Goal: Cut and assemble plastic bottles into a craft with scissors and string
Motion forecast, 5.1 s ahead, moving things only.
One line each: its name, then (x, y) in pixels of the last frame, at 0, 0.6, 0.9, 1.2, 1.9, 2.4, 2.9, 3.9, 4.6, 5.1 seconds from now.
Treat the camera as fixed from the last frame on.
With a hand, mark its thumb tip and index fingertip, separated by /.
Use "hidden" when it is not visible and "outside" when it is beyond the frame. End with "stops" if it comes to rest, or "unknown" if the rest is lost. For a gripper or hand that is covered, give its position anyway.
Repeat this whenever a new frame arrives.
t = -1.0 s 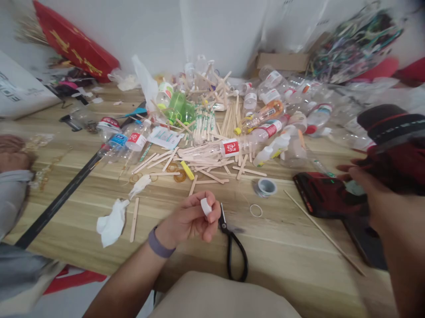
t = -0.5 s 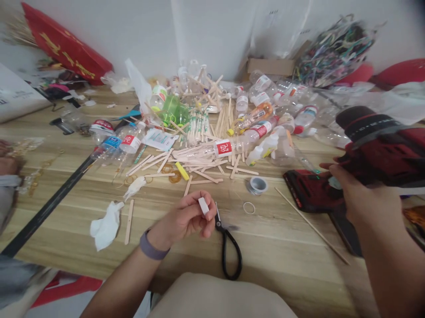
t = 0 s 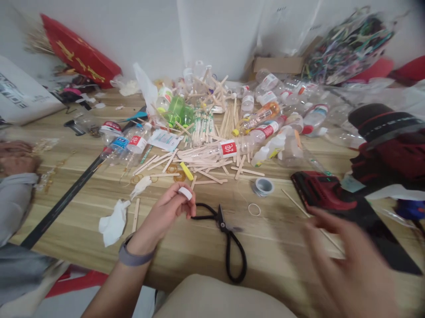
white bottle cap: (185, 193) (183, 198) (195, 200) (201, 193) stops
black scissors: (224, 230) (220, 225) (239, 213) (261, 233) (232, 224) (273, 233) (328, 227) (268, 228) (302, 229) (278, 247)
clear bottle with red and white label: (228, 148) (228, 148) (228, 148) (228, 148) (229, 144) (217, 169) (223, 197) (239, 222) (225, 236) (224, 240)
left hand: (192, 193)/(190, 198) (185, 197)/(185, 200) (194, 199)/(195, 199) (201, 179)/(197, 174) (215, 163)/(208, 151) (189, 180)/(185, 163) (182, 172)/(181, 166) (248, 215)/(238, 188) (220, 195)/(235, 198) (217, 196)/(234, 197)

